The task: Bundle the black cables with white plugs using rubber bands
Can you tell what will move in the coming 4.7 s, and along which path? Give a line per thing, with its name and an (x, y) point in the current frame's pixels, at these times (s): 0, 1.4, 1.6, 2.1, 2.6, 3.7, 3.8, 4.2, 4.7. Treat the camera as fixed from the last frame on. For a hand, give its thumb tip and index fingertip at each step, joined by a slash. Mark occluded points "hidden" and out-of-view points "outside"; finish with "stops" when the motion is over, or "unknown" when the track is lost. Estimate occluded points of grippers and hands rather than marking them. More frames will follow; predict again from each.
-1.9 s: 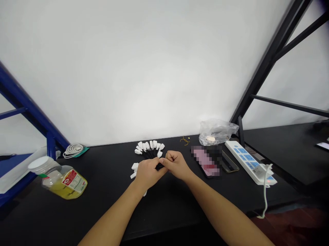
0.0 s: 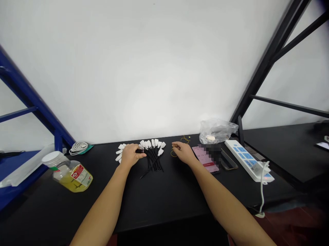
bunch of black cables with white plugs: (126, 153) (119, 155) stops
bunch of black cables with white plugs: (153, 152) (153, 152) (153, 152) (153, 152) (153, 152) (156, 149) (156, 150) (160, 154) (162, 157)
left hand: (147, 151)/(138, 153) (139, 156)/(133, 160) (147, 145)/(146, 145) (156, 157)/(148, 161) (156, 161)/(163, 161) (150, 154)/(152, 154) (149, 150)/(150, 150) (160, 150)/(157, 151) (165, 155)/(160, 159)
right hand: (175, 148)/(171, 144) (172, 153)/(170, 149) (173, 151)/(170, 148) (174, 154)/(171, 148) (177, 149)/(175, 147) (163, 169)/(160, 165) (164, 168)/(162, 167) (164, 157)/(165, 159) (162, 161)/(165, 162)

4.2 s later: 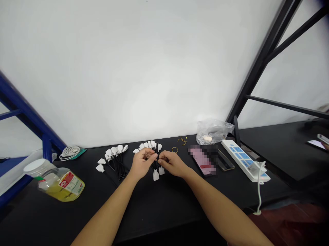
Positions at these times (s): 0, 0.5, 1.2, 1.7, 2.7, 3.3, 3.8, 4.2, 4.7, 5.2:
bunch of black cables with white plugs: (155, 159) (157, 161) (169, 155) (169, 152) (166, 157) (168, 153) (169, 153) (166, 159) (166, 158) (168, 155)
left hand: (156, 153)/(153, 153) (161, 157)/(156, 162) (145, 163)/(152, 162) (145, 160)/(149, 160) (166, 165)/(165, 167) (139, 163)/(145, 161) (146, 152)/(146, 153) (162, 156)/(161, 156) (167, 166)/(164, 164) (150, 162)/(156, 159)
right hand: (160, 160)/(161, 162) (158, 164)/(161, 166) (170, 155)/(169, 155) (170, 153)/(169, 154) (166, 159)/(168, 160) (166, 154)/(168, 156) (167, 154)/(168, 156) (166, 158)/(166, 160) (165, 157)/(166, 160) (166, 153)/(168, 155)

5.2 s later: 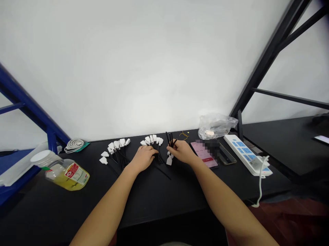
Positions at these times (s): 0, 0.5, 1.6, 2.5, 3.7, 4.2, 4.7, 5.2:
bunch of black cables with white plugs: (170, 149) (171, 149) (167, 153) (169, 156) (170, 152) (167, 154) (173, 147) (171, 149)
left hand: (152, 156)/(158, 153) (150, 160)/(151, 159) (165, 153)/(165, 153) (165, 157)/(164, 159) (153, 152)/(154, 152) (163, 150)/(162, 150) (149, 149)/(152, 146) (151, 154)/(153, 153)

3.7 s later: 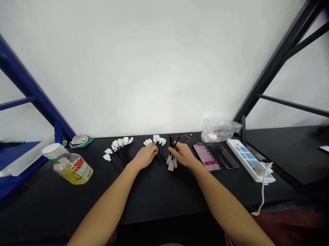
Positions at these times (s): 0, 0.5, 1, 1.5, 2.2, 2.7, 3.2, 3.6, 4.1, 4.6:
bunch of black cables with white plugs: (173, 152) (170, 155) (176, 148) (174, 149) (178, 149) (177, 150) (178, 149) (180, 145) (178, 149) (168, 159)
left hand: (155, 152)/(157, 152) (167, 150)/(165, 150) (152, 149)/(155, 146) (154, 153)/(155, 153) (159, 145)/(157, 147) (160, 150)/(162, 147) (157, 155)/(158, 154) (158, 156)/(161, 155) (157, 147)/(159, 146) (162, 147)/(164, 147)
right hand: (170, 148)/(173, 151) (168, 152)/(170, 154) (175, 143)/(175, 145) (173, 144)/(174, 146) (177, 143)/(177, 145) (175, 143)/(175, 147) (174, 142)/(176, 144) (179, 138)/(178, 142) (176, 141)/(175, 145) (164, 153)/(162, 152)

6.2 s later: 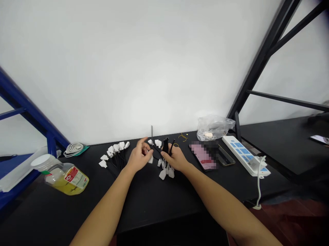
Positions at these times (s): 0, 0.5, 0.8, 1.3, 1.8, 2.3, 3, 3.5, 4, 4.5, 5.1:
right hand: (162, 153)/(163, 152) (159, 158)/(159, 156) (161, 154)/(163, 158) (161, 152)/(164, 155) (163, 153)/(164, 156) (162, 153)/(164, 156) (165, 151)/(169, 155) (163, 152)/(168, 156) (162, 154)/(163, 156) (163, 154)/(165, 157) (163, 153)/(163, 154)

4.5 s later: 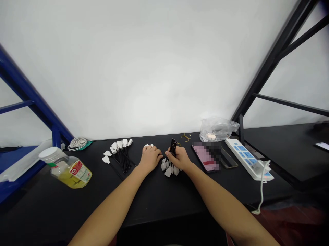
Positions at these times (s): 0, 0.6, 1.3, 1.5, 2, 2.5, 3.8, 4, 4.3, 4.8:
bunch of black cables with white plugs: (172, 158) (170, 158) (171, 158) (171, 158) (170, 158) (168, 159) (168, 162) (168, 162) (160, 160) (156, 157)
left hand: (162, 155)/(161, 155) (164, 154)/(167, 152) (158, 154)/(158, 153) (155, 150)/(154, 152) (164, 153)/(164, 155) (173, 168)/(173, 158) (173, 162)/(172, 160) (172, 158)/(171, 158) (164, 153)/(164, 150) (160, 146)/(159, 147)
right hand: (166, 153)/(168, 156) (166, 152)/(166, 153) (167, 151)/(168, 153) (167, 152)/(167, 154) (166, 151)/(165, 150) (162, 152)/(164, 156) (162, 152)/(164, 150) (161, 152)/(163, 149) (177, 139)/(177, 140) (172, 151)/(172, 149)

